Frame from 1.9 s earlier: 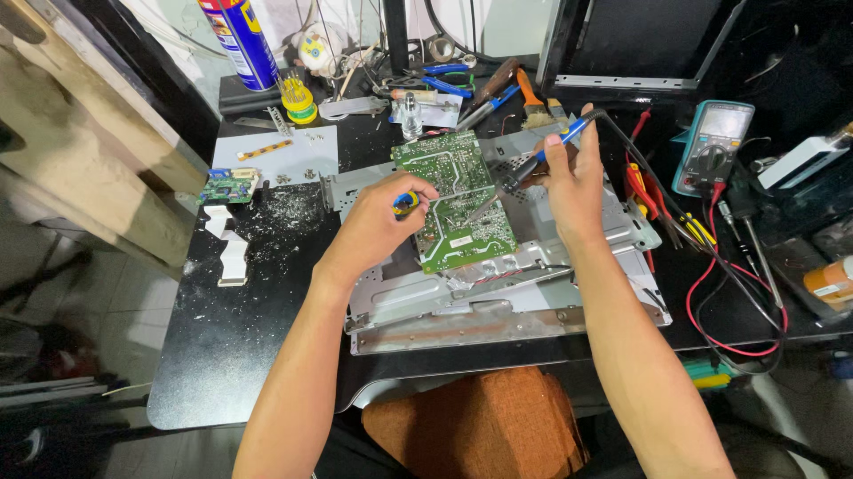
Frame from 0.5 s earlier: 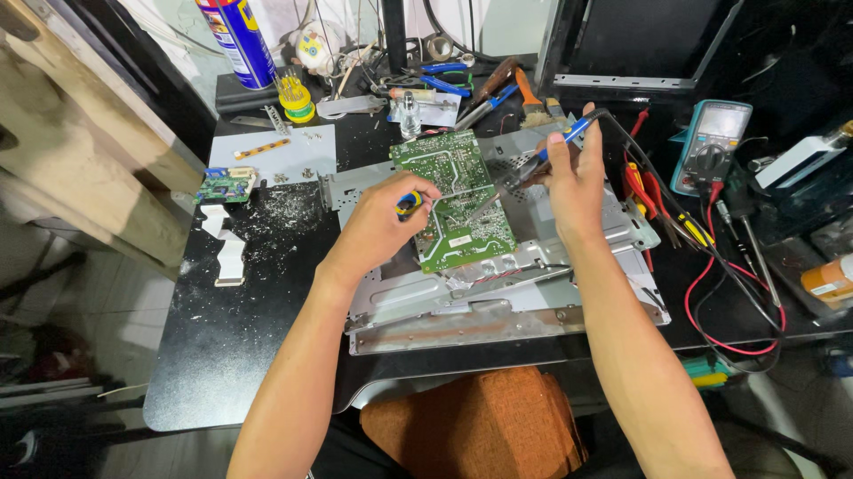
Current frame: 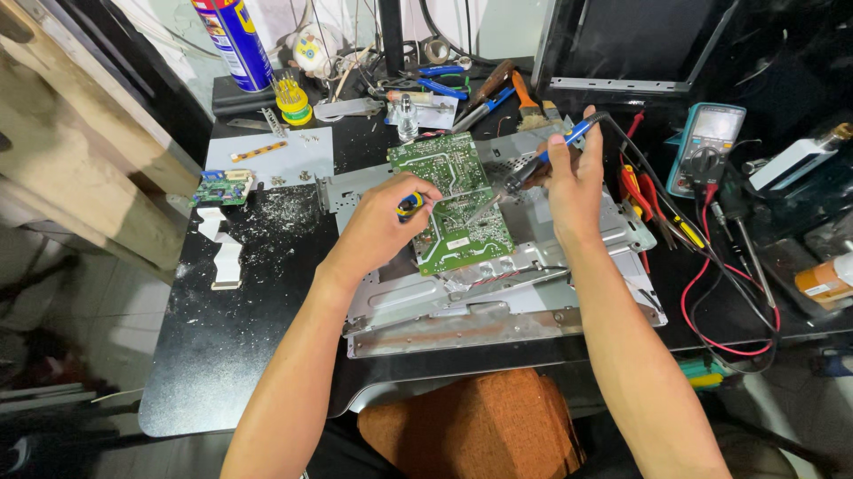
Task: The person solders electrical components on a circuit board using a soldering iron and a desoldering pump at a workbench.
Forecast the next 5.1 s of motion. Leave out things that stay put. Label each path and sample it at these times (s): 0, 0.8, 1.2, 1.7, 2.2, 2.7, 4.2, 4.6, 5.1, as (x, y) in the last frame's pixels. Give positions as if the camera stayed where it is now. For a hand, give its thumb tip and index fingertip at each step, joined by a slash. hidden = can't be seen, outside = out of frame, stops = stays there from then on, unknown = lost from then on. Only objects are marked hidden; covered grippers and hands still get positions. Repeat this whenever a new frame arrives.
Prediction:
blue-handled soldering iron: (536, 161) (538, 161) (533, 158) (537, 157) (538, 156) (557, 149) (635, 129) (640, 130) (613, 133)
blue and yellow solder wire spool: (411, 205) (408, 202) (397, 198) (328, 185) (349, 188) (346, 192) (331, 184) stops
blue and silver desoldering pump: (485, 109) (485, 109) (485, 109) (485, 109) (485, 109) (485, 109) (494, 93) (493, 80) (429, 9)
left hand: (430, 209)/(434, 197) (427, 207)/(431, 191) (415, 204)/(418, 196) (345, 184)/(336, 168) (361, 199)/(357, 176) (348, 197)/(357, 182) (477, 130)/(466, 125) (470, 101)/(480, 99) (448, 74)/(445, 41)
right hand: (556, 139)/(591, 107) (558, 137)/(591, 107) (551, 137)/(585, 104) (555, 140)/(587, 107) (556, 138)/(588, 108) (585, 134)/(615, 117) (665, 142)/(660, 141) (670, 140)/(664, 139) (625, 134)/(642, 135)

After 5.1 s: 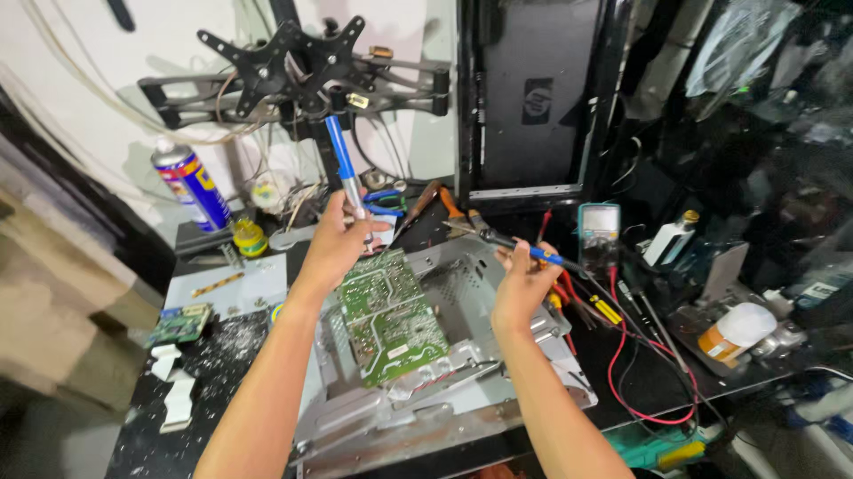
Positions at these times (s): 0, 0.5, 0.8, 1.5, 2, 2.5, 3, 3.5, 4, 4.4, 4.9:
blue-handled soldering iron: (516, 245) (472, 263) (461, 277) (468, 283) (464, 291) stops
blue and silver desoldering pump: (348, 180) (293, 259) (289, 283) (299, 297) (292, 330) (282, 335) (293, 337) (298, 336) (305, 341) (312, 350) (325, 358)
left hand: (371, 219)/(367, 195) (298, 276)/(309, 255) (285, 282)/(307, 266) (281, 285)/(303, 268) (269, 314)/(288, 301) (254, 321)/(275, 311) (265, 324)/(285, 312) (274, 322)/(286, 306) (295, 330)/(291, 315) (308, 341)/(304, 325) (333, 354)/(324, 332)
right hand: (524, 246)/(539, 244) (480, 254)/(511, 227) (467, 267)/(480, 232) (470, 278)/(477, 246) (470, 283)/(480, 250) (468, 285)/(479, 249) (467, 286)/(479, 252) stops

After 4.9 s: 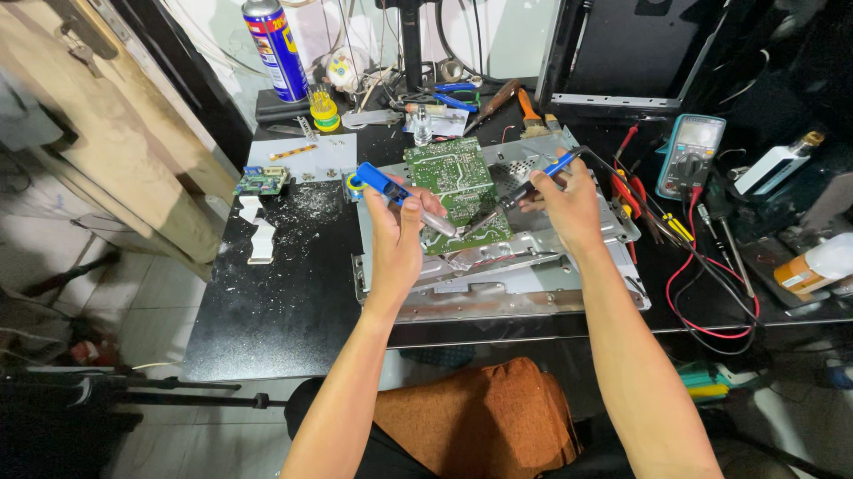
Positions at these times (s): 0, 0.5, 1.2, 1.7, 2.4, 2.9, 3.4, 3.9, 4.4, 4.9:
blue-handled soldering iron: (529, 185) (529, 186) (542, 179) (548, 174) (549, 170) (534, 183) stops
blue and silver desoldering pump: (405, 201) (412, 201) (384, 185) (305, 191) (259, 199) (291, 176) (382, 181) (399, 193) (408, 197) (414, 198)
left hand: (414, 198)/(404, 182) (421, 198)/(409, 183) (373, 173)/(398, 171) (242, 169)/(308, 189) (254, 189)/(270, 196) (290, 165)/(289, 152) (374, 173)/(377, 161) (398, 188)/(401, 178) (413, 193)/(410, 177) (424, 195)/(417, 182)
right hand: (535, 172)/(555, 150) (536, 173)/(557, 149) (555, 164)/(573, 146) (560, 164)/(574, 145) (560, 161)/(576, 141) (542, 172)/(557, 146) stops

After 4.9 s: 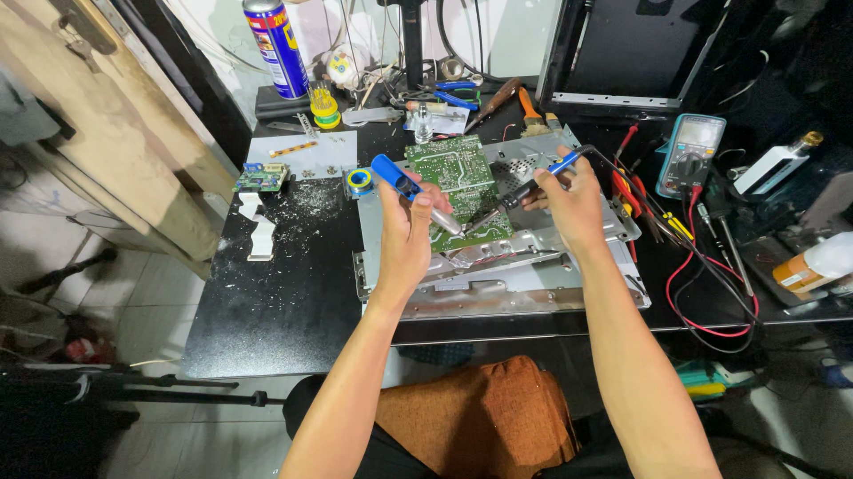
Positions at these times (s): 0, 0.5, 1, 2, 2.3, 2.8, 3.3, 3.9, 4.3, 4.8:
blue-handled soldering iron: (532, 185) (532, 184) (542, 178) (546, 172) (548, 174) (542, 184) stops
blue and silver desoldering pump: (416, 194) (428, 195) (377, 174) (268, 196) (269, 197) (331, 167) (397, 180) (412, 188) (421, 189) (432, 193)
left hand: (425, 192)/(419, 179) (447, 197)/(436, 186) (378, 169)/(385, 152) (258, 189)/(274, 195) (268, 191)/(281, 197) (326, 161)/(332, 148) (392, 174)/(395, 163) (413, 180)/(415, 171) (425, 186)/(427, 176) (447, 195)/(441, 182)
right hand: (540, 171)/(559, 148) (540, 172)/(558, 148) (558, 162)/(573, 146) (558, 160)/(572, 142) (561, 162)/(576, 143) (552, 170)/(570, 146) stops

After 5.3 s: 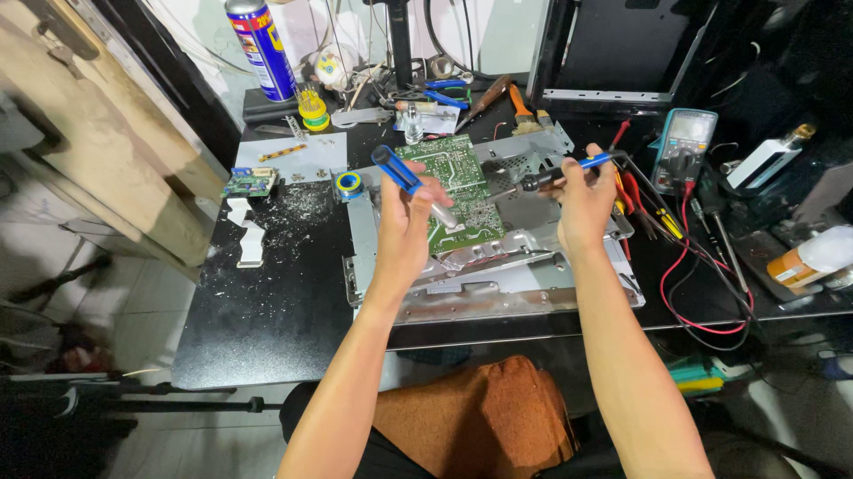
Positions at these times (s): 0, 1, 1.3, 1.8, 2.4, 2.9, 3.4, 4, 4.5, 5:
blue-handled soldering iron: (554, 173) (555, 168) (556, 170) (542, 180) (541, 184) (540, 183) (540, 184) (539, 183) (537, 184) (547, 178)
blue and silver desoldering pump: (414, 188) (264, 202) (269, 204) (307, 172) (377, 177) (401, 185) (415, 188) (414, 188) (421, 191) (440, 192)
left hand: (425, 188)/(422, 170) (259, 195)/(277, 205) (265, 201)/(278, 201) (305, 168)/(310, 152) (370, 171)/(374, 161) (398, 178)/(401, 168) (418, 185)/(419, 174) (418, 187)/(419, 176) (432, 192)/(427, 178) (458, 198)/(449, 189)
right hand: (569, 161)/(589, 145) (566, 157)/(588, 139) (568, 158)/(587, 141) (551, 167)/(566, 144) (550, 169)/(568, 145) (548, 170)/(567, 147) (547, 168)/(566, 147) (547, 168)/(566, 147) (545, 169)/(565, 148) (559, 165)/(577, 146)

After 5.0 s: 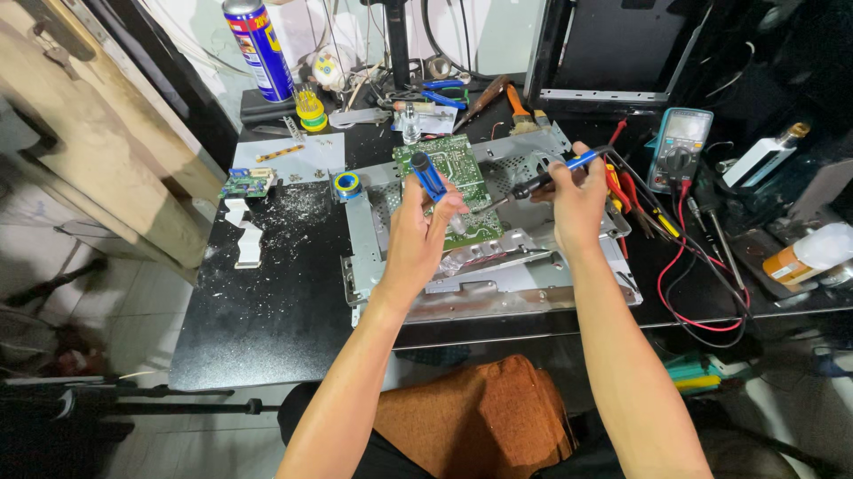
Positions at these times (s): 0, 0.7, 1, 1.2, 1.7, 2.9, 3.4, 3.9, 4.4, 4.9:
blue-handled soldering iron: (545, 177) (559, 173) (555, 167) (553, 168) (547, 165) (510, 139) (506, 148) (506, 151) stops
blue and silver desoldering pump: (437, 192) (303, 180) (261, 196) (247, 198) (262, 196) (369, 139) (374, 145) (379, 153) stops
left hand: (455, 198)/(446, 188) (240, 163)/(298, 168) (216, 172)/(255, 186) (242, 192)/(253, 195) (251, 184)/(269, 194) (356, 122)/(356, 110) (363, 130)/(366, 126) (369, 138)/(371, 133) (374, 139)/(375, 134) (377, 142)/(378, 135)
right hand: (557, 164)/(575, 144) (572, 161)/(590, 146) (565, 156)/(586, 140) (563, 157)/(584, 140) (558, 154)/(577, 135) (521, 124)/(520, 111) (513, 131)/(522, 104) (510, 133)/(520, 110) (510, 133)/(521, 108) (510, 136)/(526, 107)

